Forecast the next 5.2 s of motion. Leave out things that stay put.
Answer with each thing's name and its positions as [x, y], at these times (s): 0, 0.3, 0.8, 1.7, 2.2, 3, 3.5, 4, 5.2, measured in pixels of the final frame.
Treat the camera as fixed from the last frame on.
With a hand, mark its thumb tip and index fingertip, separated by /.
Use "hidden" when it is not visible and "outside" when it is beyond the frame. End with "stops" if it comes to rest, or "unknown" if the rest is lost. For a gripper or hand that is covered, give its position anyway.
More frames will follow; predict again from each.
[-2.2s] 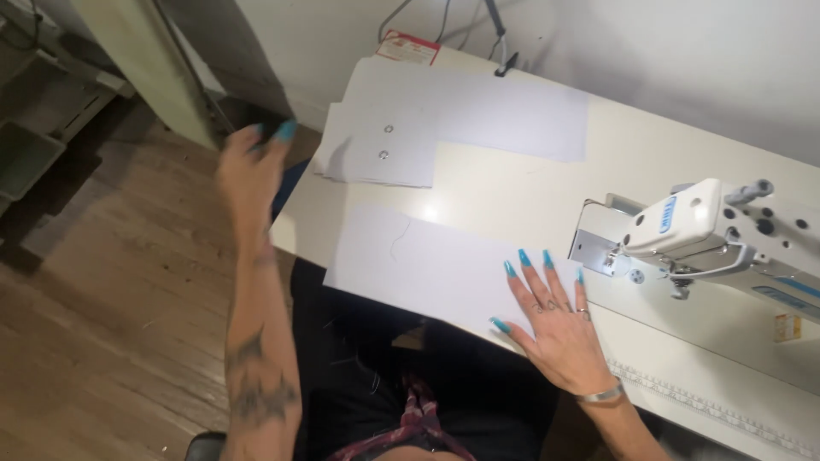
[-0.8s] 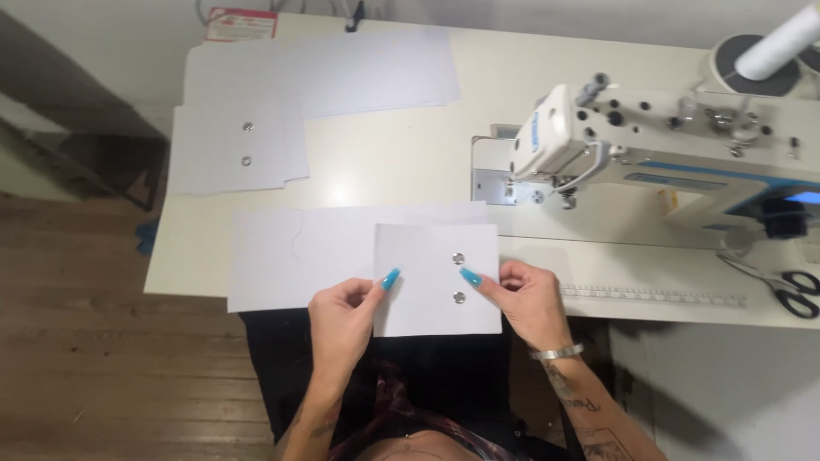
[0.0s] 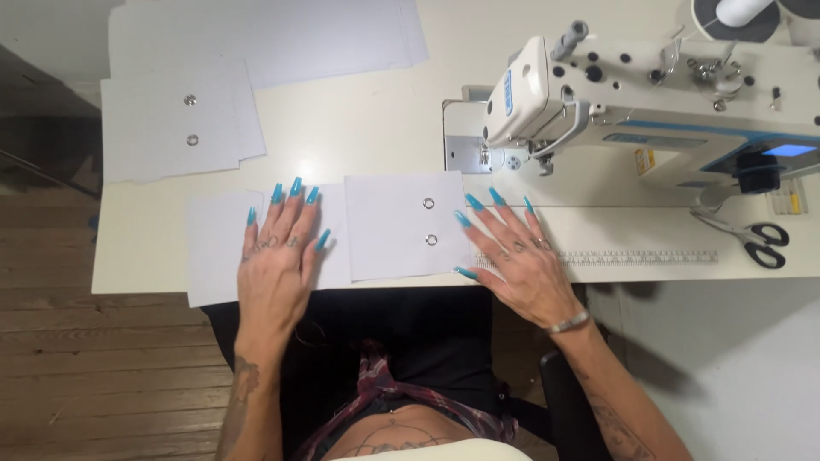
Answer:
white fabric square with two metal eyelets: [406, 225] [403, 226] [407, 226] [407, 225] [407, 226] [408, 216] [411, 216] [440, 209] [444, 206]
long white fabric strip: [325, 239] [323, 234] [325, 234] [328, 231] [325, 232] [328, 232] [328, 229] [357, 213] [356, 212]
left hand: [319, 238]/[311, 202] [319, 237]/[319, 200] [321, 241]/[325, 204] [326, 239]/[330, 201] [343, 239]/[345, 195] [368, 225]/[370, 188] [375, 221]/[377, 185] [405, 209]/[408, 175] [400, 209]/[405, 176]
right hand: [467, 265]/[465, 225] [469, 261]/[451, 225] [457, 268]/[450, 213] [460, 264]/[453, 210] [463, 264]/[455, 209] [462, 255]/[456, 204] [464, 256]/[460, 204] [491, 250]/[490, 198] [496, 238]/[489, 196]

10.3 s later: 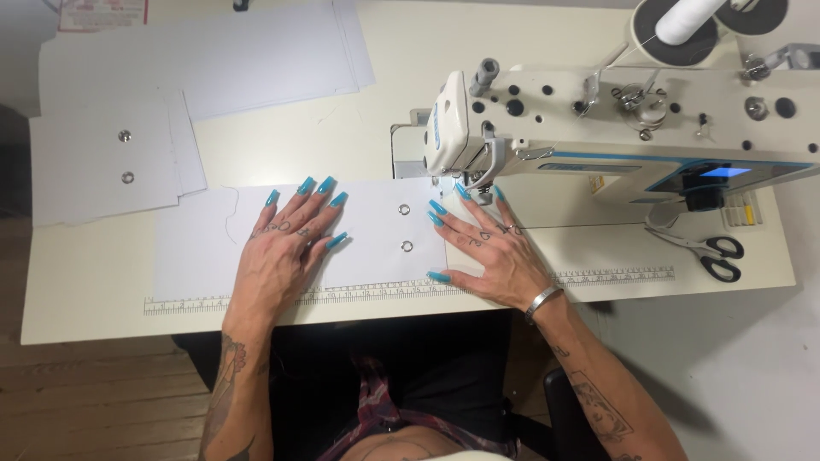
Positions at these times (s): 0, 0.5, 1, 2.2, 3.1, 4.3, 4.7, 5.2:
white fabric square with two metal eyelets: [384, 232] [383, 240] [375, 251] [386, 245] [384, 199] [381, 151] [378, 140] [378, 152]
long white fabric strip: [301, 237] [296, 246] [286, 259] [300, 256] [300, 206] [303, 157] stops
left hand: [339, 236]/[344, 200] [334, 244]/[339, 209] [331, 258]/[336, 223] [337, 250]/[342, 216] [335, 198]/[341, 166] [329, 151]/[340, 122] stops
right hand: [439, 277]/[433, 226] [432, 288]/[430, 233] [438, 307]/[430, 281] [449, 294]/[441, 270] [446, 267]/[439, 233] [612, 254]/[646, 222] [619, 252]/[632, 228] [622, 251]/[636, 230]

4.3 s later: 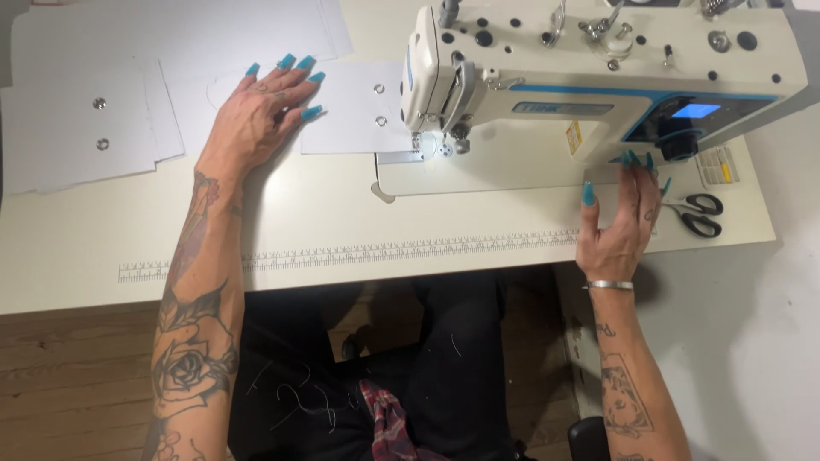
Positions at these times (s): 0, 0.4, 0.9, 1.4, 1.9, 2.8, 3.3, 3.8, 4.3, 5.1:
white fabric square with two metal eyelets: [359, 108] [355, 95] [356, 109] [355, 99] [356, 100] [344, 108] [337, 102] [342, 97] [317, 179] [360, 199]
long white fabric strip: [279, 113] [275, 108] [275, 115] [273, 114] [274, 117] [260, 138] [256, 139] [263, 132] [290, 243] [344, 248]
left hand: [305, 106]/[316, 77] [305, 101]/[313, 74] [307, 106]/[317, 78] [311, 109]/[321, 80] [311, 110]/[317, 78] [308, 124]/[312, 82] [318, 121]/[322, 80] [336, 119]/[343, 72] [323, 224]/[291, 178] [366, 222]/[372, 169]
right hand: [591, 194]/[622, 162] [598, 194]/[610, 173] [601, 194]/[614, 175] [591, 197]/[637, 171] [586, 197]/[639, 167] [569, 216]/[595, 195] [553, 213]/[582, 200] [576, 222]/[595, 206] [660, 224]/[675, 215] [391, 251]/[394, 198]

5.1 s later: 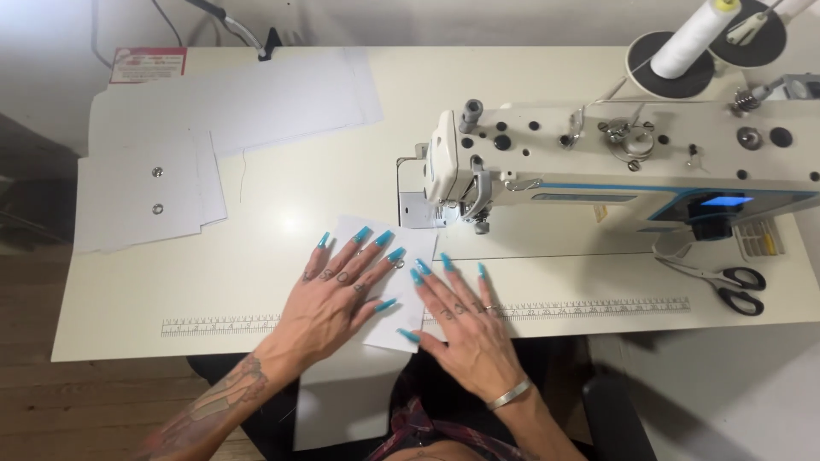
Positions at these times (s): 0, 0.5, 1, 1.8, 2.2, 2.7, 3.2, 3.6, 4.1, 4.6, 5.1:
white fabric square with two metal eyelets: [381, 282] [395, 267] [395, 262] [395, 263] [394, 263] [394, 267] [392, 266] [392, 265] [394, 272] stops
long white fabric strip: [363, 330] [393, 332] [394, 329] [395, 329] [396, 328] [395, 333] [394, 332] [393, 331] [396, 342] [401, 350] [398, 350]
left hand: [385, 304]/[393, 254] [405, 283]/[407, 236] [407, 279]/[407, 234] [404, 279]/[404, 234] [403, 280]/[403, 236] [404, 281]/[403, 235] [403, 282]/[402, 236] [405, 283]/[403, 235] [412, 335]/[429, 289] [411, 342]/[435, 319] [391, 343]/[421, 323]
right hand: [408, 334]/[413, 281] [432, 294]/[430, 252] [434, 288]/[432, 248] [433, 287]/[430, 247] [434, 287]/[430, 248] [432, 291]/[430, 252] [432, 290]/[430, 252] [455, 287]/[458, 259] [436, 363]/[441, 362] [443, 362]/[439, 372] [444, 361]/[440, 369]

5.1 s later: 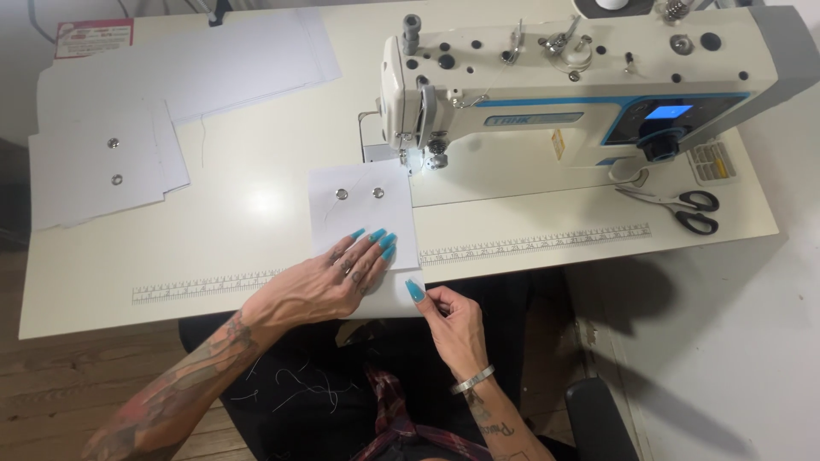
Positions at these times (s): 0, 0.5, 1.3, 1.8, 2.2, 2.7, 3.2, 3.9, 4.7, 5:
left hand: [362, 277]/[391, 256] [367, 285]/[399, 260] [366, 283]/[399, 258] [371, 286]/[399, 257] [369, 290]/[392, 259] [379, 218]/[363, 166] [303, 188]/[315, 158] [350, 204]/[344, 157] [388, 204]/[386, 170] [386, 208]/[389, 175]
right hand: [418, 295]/[416, 304] [422, 294]/[419, 304] [423, 292]/[419, 304] [423, 293]/[424, 304] [402, 287]/[402, 249] [389, 290]/[401, 251] [380, 293]/[396, 249] [383, 300]/[398, 252] [379, 306]/[397, 261] [382, 309]/[397, 274]

